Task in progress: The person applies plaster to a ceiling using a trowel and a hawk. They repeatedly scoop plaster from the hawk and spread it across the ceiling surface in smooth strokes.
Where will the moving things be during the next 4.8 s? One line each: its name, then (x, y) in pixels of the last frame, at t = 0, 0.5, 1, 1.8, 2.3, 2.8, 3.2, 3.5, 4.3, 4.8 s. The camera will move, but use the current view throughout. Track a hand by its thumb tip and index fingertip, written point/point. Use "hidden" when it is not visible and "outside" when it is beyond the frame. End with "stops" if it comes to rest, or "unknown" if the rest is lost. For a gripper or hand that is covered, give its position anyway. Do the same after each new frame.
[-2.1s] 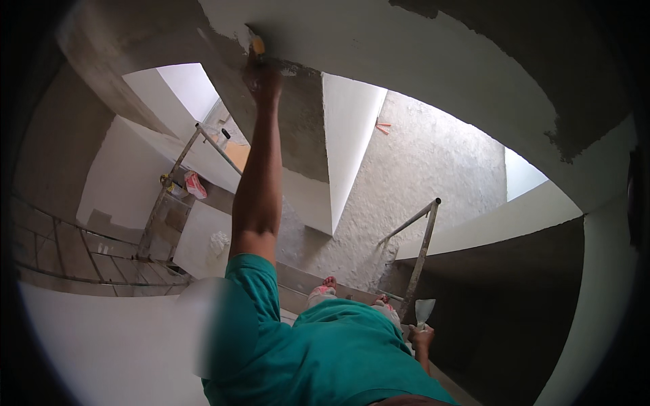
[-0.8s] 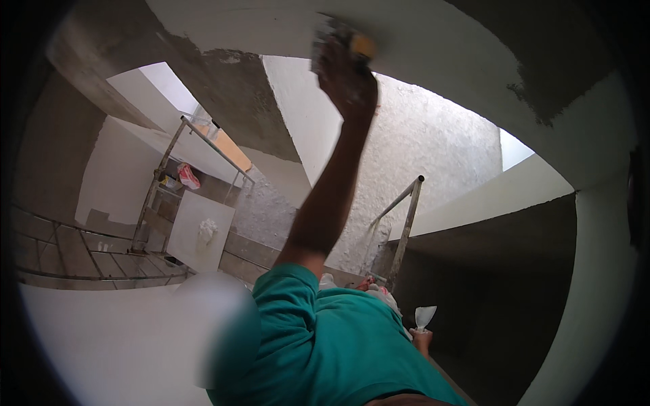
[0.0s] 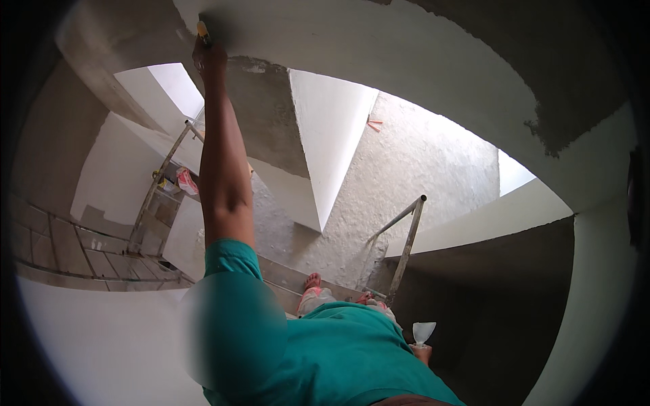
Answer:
wide scraper with orange grip: (202, 29) (376, 67) (202, 48) (440, 102) (247, 49) (460, 120) (314, 114) (228, 61) (473, 155) (332, 237)
metal putty knife: (422, 334) (425, 329) (424, 337) (432, 338) (441, 328) (436, 327) (439, 328) (445, 319) (447, 313) (439, 266)
left hand: (216, 39)/(209, 33) (376, 89)/(373, 57) (215, 60)/(212, 59) (451, 125)/(436, 94) (265, 61)/(253, 50) (463, 143)/(458, 110) (331, 127)/(313, 117) (246, 77)/(240, 76) (468, 178)/(468, 144) (337, 253)/(318, 231)
right hand: (409, 347)/(414, 347) (412, 342)/(417, 342) (411, 349)/(415, 350) (419, 350)/(422, 349) (430, 341)/(432, 340) (426, 341)/(428, 341) (432, 340)/(433, 340) (436, 333)/(437, 333) (439, 326)/(439, 326) (435, 284)/(437, 286)

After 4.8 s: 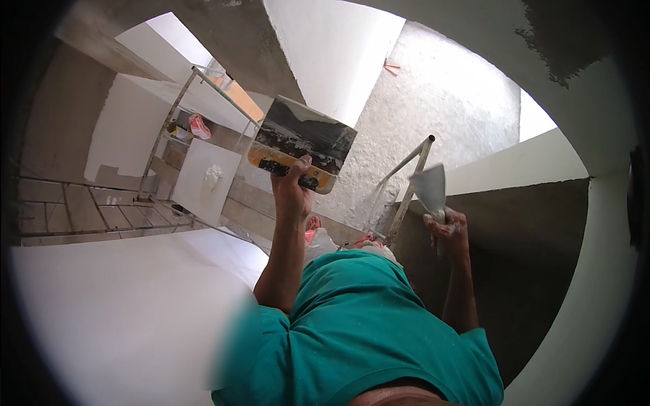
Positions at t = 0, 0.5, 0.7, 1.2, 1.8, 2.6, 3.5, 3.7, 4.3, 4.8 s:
wide scraper with orange grip: (303, 145) (302, 159) (285, 152) (214, 33) outside outside hidden hidden outside outside
metal putty knife: (432, 197) (343, 156) (342, 142) (364, 197) (382, 203) (388, 213) (367, 191) (361, 191) stops
left hand: (306, 161)/(290, 140) (299, 181)/(302, 164) (270, 166)/(282, 142) (222, 47)/(221, 39) outside outside unknown
right hand: (426, 218)/(428, 221) (349, 185)/(356, 186) (339, 174)/(346, 173) (358, 221)/(362, 226) (373, 224)/(378, 230) (375, 235)/(380, 236) (357, 213)/(361, 220) (350, 213)/(355, 219) stops

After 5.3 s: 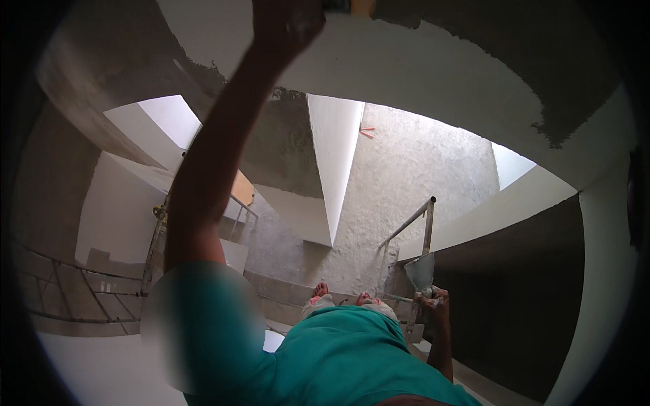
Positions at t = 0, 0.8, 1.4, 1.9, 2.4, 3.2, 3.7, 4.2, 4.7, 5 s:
wide scraper with orange grip: (347, 6) (298, 54) (274, 81) (182, 24) (208, 46) (260, 80) (291, 103) (216, 70) (276, 95) (282, 106)
metal putty knife: (421, 275) (414, 272) (412, 275) (407, 274) (409, 276) (407, 275) (410, 279) stops
left hand: (299, 1)/outside (208, 19)/outside (270, 101)/(275, 72) (177, 36)/(170, 5) (199, 55)/(198, 26) (243, 29)/outside (283, 119)/(290, 93) (208, 75)/(199, 50) (285, 118)/(274, 85) (283, 127)/(284, 91)
right hand: (417, 295)/(422, 300) (412, 293)/(417, 297) (408, 297)/(412, 301) (405, 296)/(409, 299) (405, 299)/(410, 301) (406, 295)/(412, 299) stops

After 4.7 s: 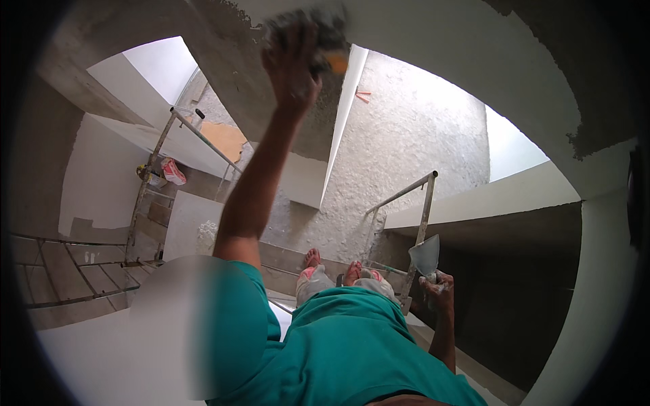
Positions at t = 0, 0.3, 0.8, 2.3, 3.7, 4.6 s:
wide scraper with orange grip: (310, 39) (319, 51) hidden (282, 29) (310, 209) (260, 255)
metal putty knife: (426, 259) (427, 261) (424, 261) (416, 254) (374, 184) (367, 210)
left hand: (314, 67)/(312, 26) (313, 76)/(328, 32) outside (283, 56)/(283, 16) (300, 226)/(306, 202) (262, 267)/(260, 263)
right hand: (422, 280)/(425, 284) (422, 280)/(425, 285) (421, 281)/(425, 287) (412, 277)/(417, 282) (371, 214)/(375, 216) (365, 236)/(372, 238)

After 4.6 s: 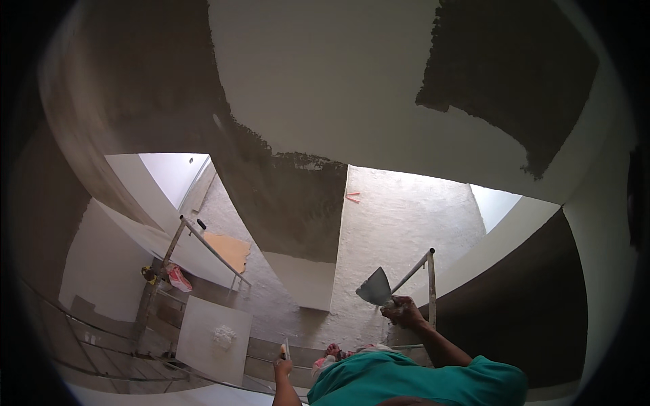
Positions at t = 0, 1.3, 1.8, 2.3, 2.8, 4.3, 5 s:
wide scraper with orange grip: (284, 351) hidden (337, 16) outside hidden (324, 23) hidden
metal putty knife: (378, 290) (428, 313) (425, 311) (432, 309) (430, 303) (432, 309) (432, 309)
left hand: (288, 361)/(285, 358) outside (308, 27)/outside outside unknown
right hand: (381, 311)/(387, 311) (422, 329)/(425, 331) (418, 328)/(421, 329) (426, 325)/(430, 330) (424, 320)/(427, 325) (426, 327)/(430, 329) (424, 327)/(427, 330)

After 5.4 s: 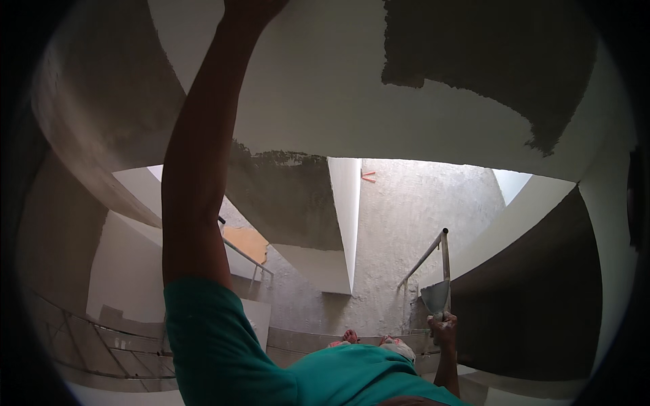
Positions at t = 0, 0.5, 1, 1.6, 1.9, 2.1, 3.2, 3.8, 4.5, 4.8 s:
wide scraper with orange grip: hidden (314, 107) (279, 94) (280, 15) outside outside (341, 22) (330, 172) hidden hidden
metal putty knife: (436, 300) (443, 303) (444, 296) (442, 290) (438, 290) (439, 291) (448, 295) (451, 296) (442, 290) (440, 294)
left hand: outside (309, 125)/(326, 94) (269, 122)/(283, 75) (267, 42)/outside outside unknown
right hand: (429, 319)/(433, 320) (438, 321)/(441, 324) (437, 315)/(441, 317) (435, 311)/(438, 314) (431, 310)/(435, 312) (431, 311)/(434, 314) (443, 315)/(446, 319) (446, 314)/(449, 317) (434, 311)/(438, 316) (431, 315)/(434, 319)

